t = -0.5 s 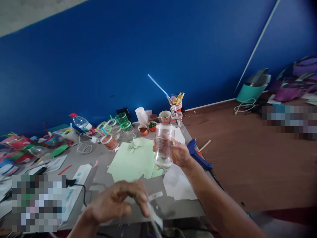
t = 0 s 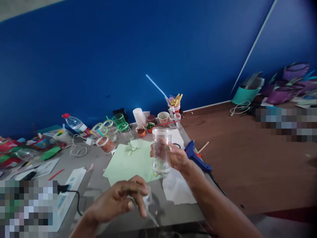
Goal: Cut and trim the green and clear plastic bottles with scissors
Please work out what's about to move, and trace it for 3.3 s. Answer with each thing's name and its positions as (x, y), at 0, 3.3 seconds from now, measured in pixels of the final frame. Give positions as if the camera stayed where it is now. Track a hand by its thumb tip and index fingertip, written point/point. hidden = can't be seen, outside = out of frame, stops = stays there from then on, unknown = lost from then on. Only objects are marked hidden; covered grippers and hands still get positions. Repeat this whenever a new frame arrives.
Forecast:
left hand: (135, 209)/(149, 197) (131, 123)/(123, 122)

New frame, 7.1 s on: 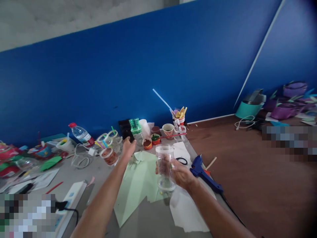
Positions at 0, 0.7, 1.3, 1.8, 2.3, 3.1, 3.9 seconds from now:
left hand: (135, 141)/(132, 136) (127, 136)/(121, 131) (132, 130)/(119, 129) (132, 130)/(119, 129) (132, 130)/(120, 129) (128, 129)/(119, 128) (132, 128)/(119, 128)

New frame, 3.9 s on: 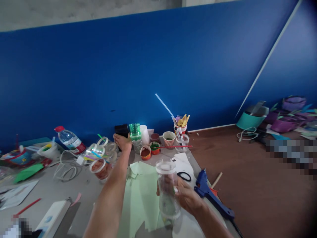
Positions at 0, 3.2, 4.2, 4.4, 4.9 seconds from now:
black smartphone: (122, 131) (123, 137) stops

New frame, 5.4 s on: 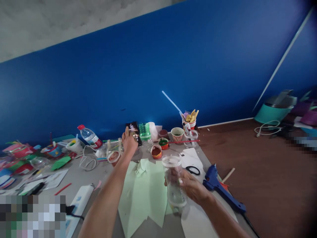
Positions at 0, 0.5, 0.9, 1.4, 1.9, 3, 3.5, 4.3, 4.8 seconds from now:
left hand: (134, 138)/(134, 132) (137, 150)/(138, 145) (137, 148)/(138, 143) (137, 152)/(139, 148) (136, 153)/(139, 150) (136, 148)/(138, 142) (138, 152)/(140, 149) (136, 152)/(139, 149) (134, 146)/(135, 140)

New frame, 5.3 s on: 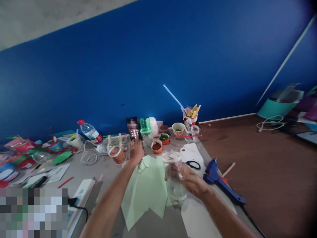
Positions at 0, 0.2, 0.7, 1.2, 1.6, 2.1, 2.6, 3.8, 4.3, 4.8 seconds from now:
clear plastic bottle with top cut off: (174, 176) (175, 176) (176, 176) (181, 173) (183, 168) (180, 164) (176, 170) (174, 194) (172, 191) (171, 187)
black-handled scissors: (192, 165) (192, 165) (192, 165) (192, 165) (192, 165) (192, 165) (192, 165) (192, 165) (192, 165) (181, 166)
left hand: (139, 148)/(142, 144) (139, 147)/(142, 144) (141, 150)/(144, 148) (150, 176)/(162, 177) (166, 180)/(167, 169) (171, 180)/(168, 169) (164, 177)/(161, 164) (160, 173)/(174, 173) (166, 187)/(173, 176) (167, 175)/(174, 178)
right hand: (180, 177)/(169, 167) (180, 177)/(172, 169) (181, 178)/(173, 169) (189, 169)/(172, 160) (189, 167)/(176, 156) (187, 160)/(176, 155) (174, 172)/(170, 156) (176, 170)/(172, 160) (184, 156)/(181, 155) (187, 166)/(184, 162)

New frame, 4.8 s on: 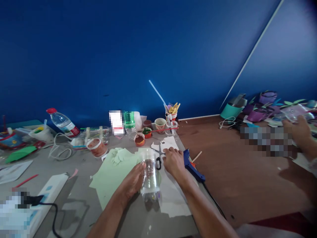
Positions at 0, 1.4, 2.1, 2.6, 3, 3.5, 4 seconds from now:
clear plastic bottle with top cut off: (149, 172) (143, 172) (132, 161) (134, 164) (136, 164) (138, 165) (138, 161)
black-handled scissors: (160, 155) (154, 157) (149, 165) (154, 161) (152, 162) (152, 160) (158, 155)
left hand: (146, 161)/(153, 165) (136, 164)/(146, 159) (130, 157)/(134, 148) (136, 160)/(137, 154) (138, 160)/(136, 154) (144, 164)/(140, 154) (134, 162)/(139, 152)
right hand: (165, 156)/(163, 152) (152, 163)/(151, 150) (160, 167)/(147, 166) (163, 160)/(152, 164) (160, 163)/(149, 164) (157, 159)/(148, 161) (153, 156)/(151, 150)

